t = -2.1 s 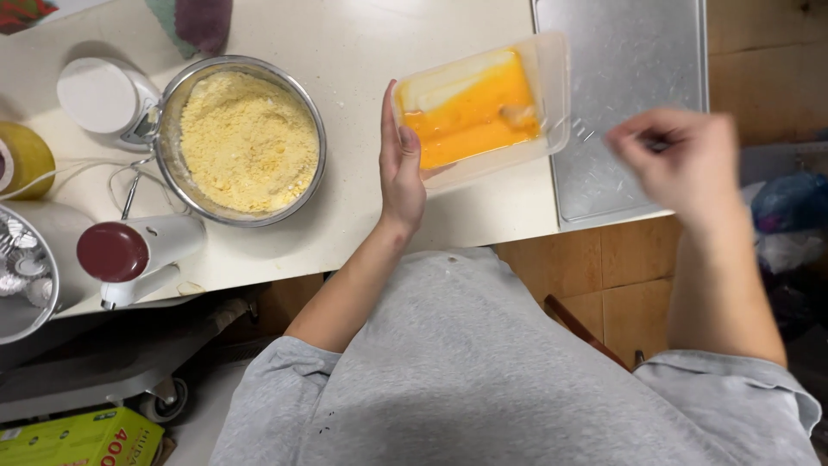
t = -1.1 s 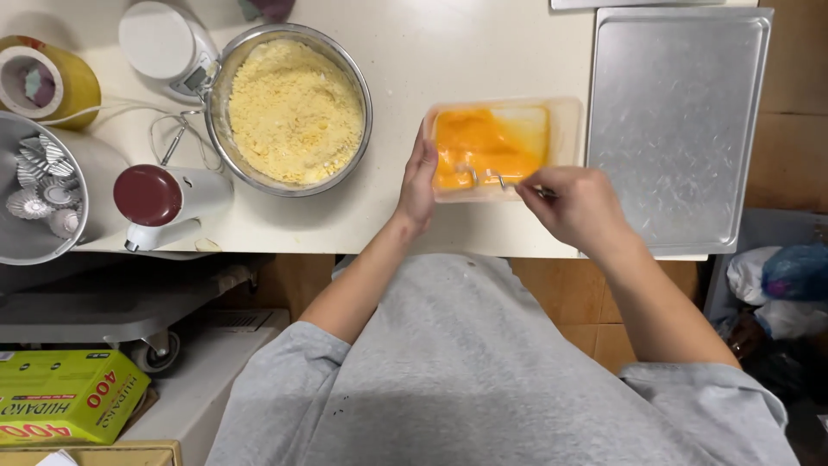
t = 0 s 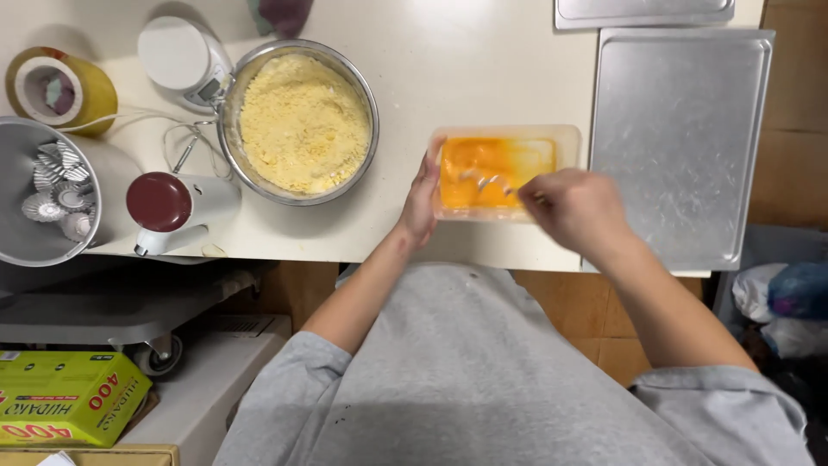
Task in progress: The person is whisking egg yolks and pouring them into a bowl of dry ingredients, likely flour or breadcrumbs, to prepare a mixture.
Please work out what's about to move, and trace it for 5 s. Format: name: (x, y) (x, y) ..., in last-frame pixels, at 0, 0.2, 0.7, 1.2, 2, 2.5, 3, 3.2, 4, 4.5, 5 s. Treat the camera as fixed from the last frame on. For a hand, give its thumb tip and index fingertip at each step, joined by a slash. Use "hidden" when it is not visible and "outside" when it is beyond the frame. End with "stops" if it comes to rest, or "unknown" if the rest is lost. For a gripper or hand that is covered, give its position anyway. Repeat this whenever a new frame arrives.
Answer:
clear plastic container: (505, 172) (506, 168) (507, 163) (502, 153) (516, 133) (526, 136) (524, 163) (512, 186) (478, 159) (486, 151) (468, 162)
spiral metal dough hook: (507, 190) (514, 168) (515, 176) (508, 180) (554, 168) (558, 164) (566, 183) (559, 207) (505, 172) (466, 174) (434, 184)
left hand: (434, 162)/(444, 138) (435, 158)/(443, 134) (429, 151)/(451, 131) (424, 146)/(436, 123) (457, 144)/(442, 114) (477, 139)/(463, 116) (474, 151)/(468, 129) (458, 166)/(456, 142) (434, 151)/(428, 135) (469, 177)/(471, 161) (420, 191)/(418, 190)
right hand: (526, 195)/(532, 194) (533, 177)/(541, 178) (535, 184)/(541, 185) (525, 186)/(533, 188) (567, 175)/(573, 172) (572, 171)/(579, 169) (583, 189)/(586, 185) (578, 210)/(578, 205) (507, 177)/(508, 172) (480, 187)/(464, 172) (513, 163)/(506, 160)

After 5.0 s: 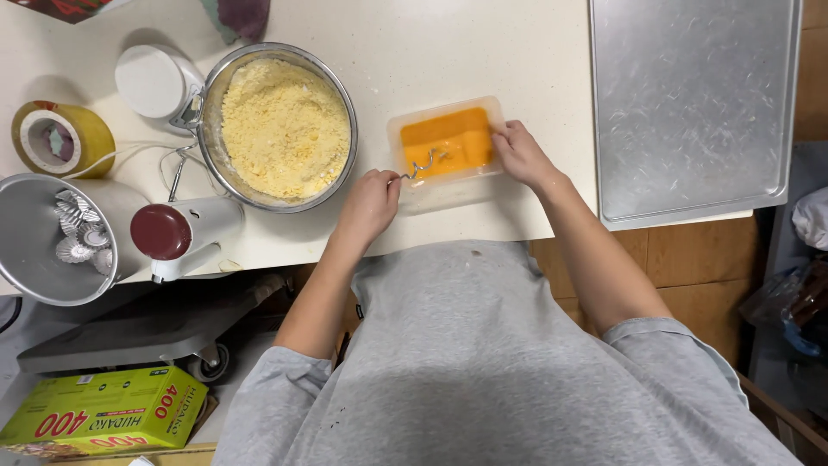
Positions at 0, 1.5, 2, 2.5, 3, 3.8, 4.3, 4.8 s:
clear plastic container: (448, 142) (450, 154) (451, 153) (448, 151) (442, 155) (453, 152) (451, 159) (471, 148)
spiral metal dough hook: (411, 172) (430, 191) (429, 194) (431, 194) (433, 193) (426, 198) (454, 184) (428, 188)
left hand: (397, 182)/(397, 181) (413, 206)/(408, 209) (412, 210)/(411, 207) (417, 209)/(412, 214) (417, 211)/(413, 213) (406, 214)/(403, 219) (436, 198)/(434, 200) (409, 203)/(408, 207)
right hand: (497, 136)/(491, 134) (507, 163)/(506, 115) (507, 162)/(507, 112) (504, 157)/(502, 110) (500, 162)/(499, 113) (509, 160)/(504, 113) (504, 169)/(504, 124) (520, 160)/(520, 116)

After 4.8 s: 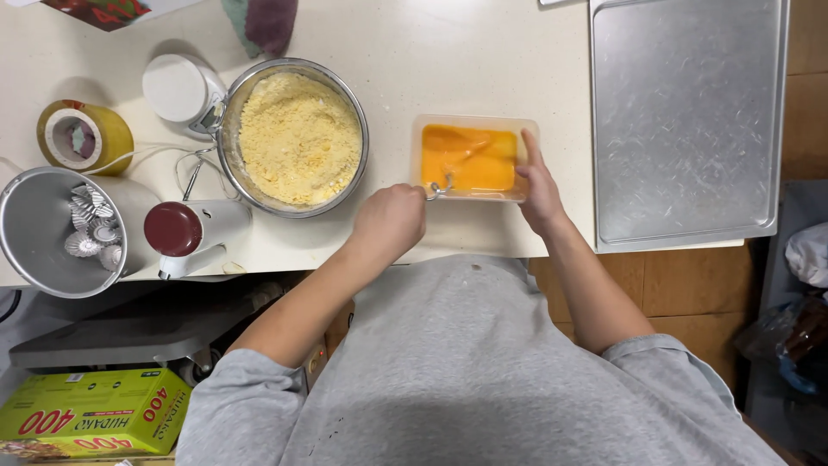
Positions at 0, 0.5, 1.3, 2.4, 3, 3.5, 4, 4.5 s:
spiral metal dough hook: (432, 193) (449, 178) (469, 194) (468, 182) (497, 171) (486, 178) (481, 171) (530, 176)
left hand: (413, 207)/(412, 211) (438, 193)/(442, 183) (425, 185)/(422, 179) (424, 180)/(420, 180) (422, 181)/(420, 183) (428, 179)/(424, 182) (424, 178)/(422, 175) (426, 176)/(423, 170)
right hand: (521, 171)/(523, 130) (504, 172)/(520, 141) (474, 200)/(471, 198) (474, 188)/(473, 187) (497, 174)/(495, 177) (490, 180)/(486, 180) (485, 177)/(480, 176) (547, 178)/(538, 179)

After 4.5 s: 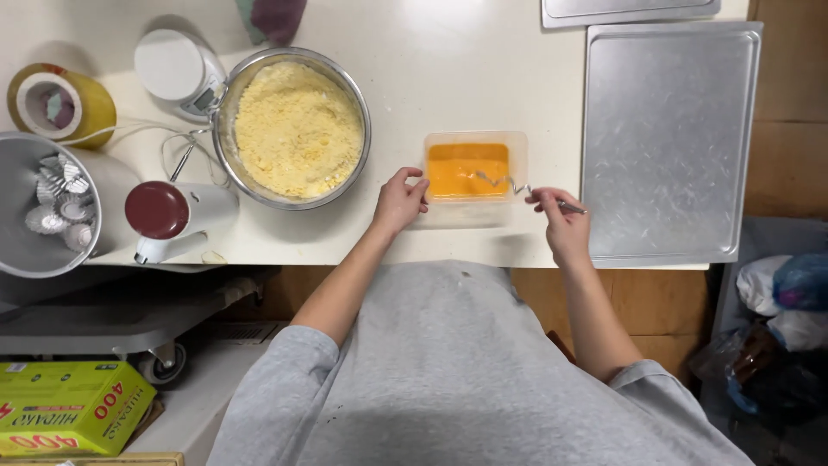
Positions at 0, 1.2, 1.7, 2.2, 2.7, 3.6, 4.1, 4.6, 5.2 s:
clear plastic container: (474, 171) (491, 139) (529, 85) stops
spiral metal dough hook: (528, 190) (564, 146) (583, 99) (684, 49) (297, 132) (265, 163) (271, 165) (289, 164) (281, 163)
white and maroon hand mixer: (173, 212) (173, 212) (173, 212) (173, 212) (191, 204) (181, 205) (188, 202) stops
left hand: (426, 182)/(422, 176) (452, 157)/(444, 147) (405, 220)/(408, 209) (152, 262)/(132, 259) (210, 237)/(153, 179) (188, 233)/(146, 175) (191, 230)/(150, 171) (189, 235)/(151, 173) (196, 231)/(156, 171)
right hand: (544, 193)/(534, 193) (586, 145)/(576, 149) (612, 95)/(599, 102) (702, 23)/(672, 50) (263, 155)/(258, 161) (226, 185)/(223, 188) (220, 196)/(223, 194) (277, 166)/(275, 171) (257, 165)/(259, 170)

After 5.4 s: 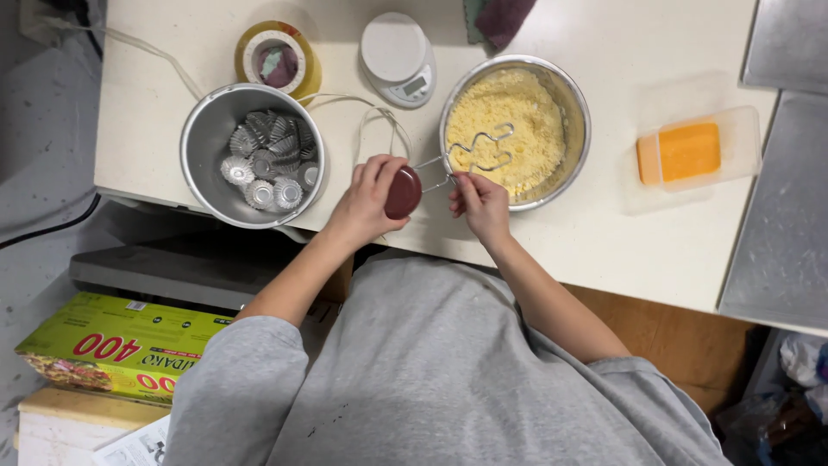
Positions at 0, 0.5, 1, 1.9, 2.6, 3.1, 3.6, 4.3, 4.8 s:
clear plastic container: (695, 150) (695, 150) (695, 150) (695, 150) (695, 150) (695, 150) (695, 150) (695, 150) (711, 139)
spiral metal dough hook: (461, 175) (430, 170) (415, 130) stops
white and maroon hand mixer: (400, 193) (376, 198) (373, 190) stops
steel bowl of crumbly flour mixture: (515, 132) (515, 132) (561, 156) (666, 196) (656, 171) (557, 130) (549, 133) (554, 127) (554, 127)
white digital kitchen scale: (397, 58) (397, 58) (397, 58) (509, 132) (536, 168) hidden hidden hidden hidden
left hand: (404, 225)/(405, 165) (389, 223)/(375, 166) (463, 211)/(441, 173) (531, 143)/(492, 94) (536, 203)/(518, 148) (492, 163)/(479, 138) (487, 173)/(471, 142) (452, 230)/(445, 222) (467, 231)/(465, 222)
right hand: (462, 178)/(452, 182) (565, 200)/(556, 199) (587, 203)/(580, 191) (677, 259)/(675, 242) (679, 226)/(662, 209) (609, 151)/(591, 142) (607, 144)/(591, 135) (718, 194)/(691, 197) (727, 159)/(697, 157)

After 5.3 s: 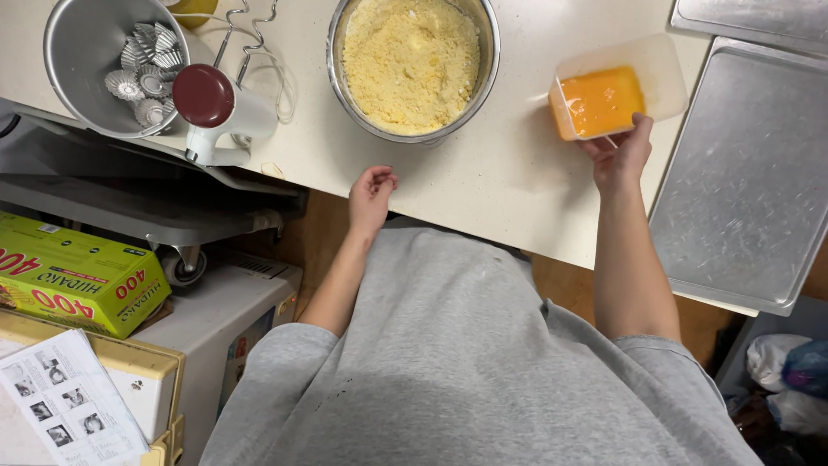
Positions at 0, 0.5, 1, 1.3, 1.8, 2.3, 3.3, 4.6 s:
clear plastic container: (617, 91) (667, 50) (623, 16) outside outside outside outside outside
left hand: (389, 180)/(391, 170) (384, 168)/(386, 157) (334, 145)/(333, 130) (318, 136)/(318, 122) (306, 129)/(307, 114) (314, 131)/(316, 117) (352, 153)/(357, 141) (345, 150)/(348, 137)
right hand: (639, 117)/(618, 114) (711, 70)/(675, 47) outside outside outside outside outside outside

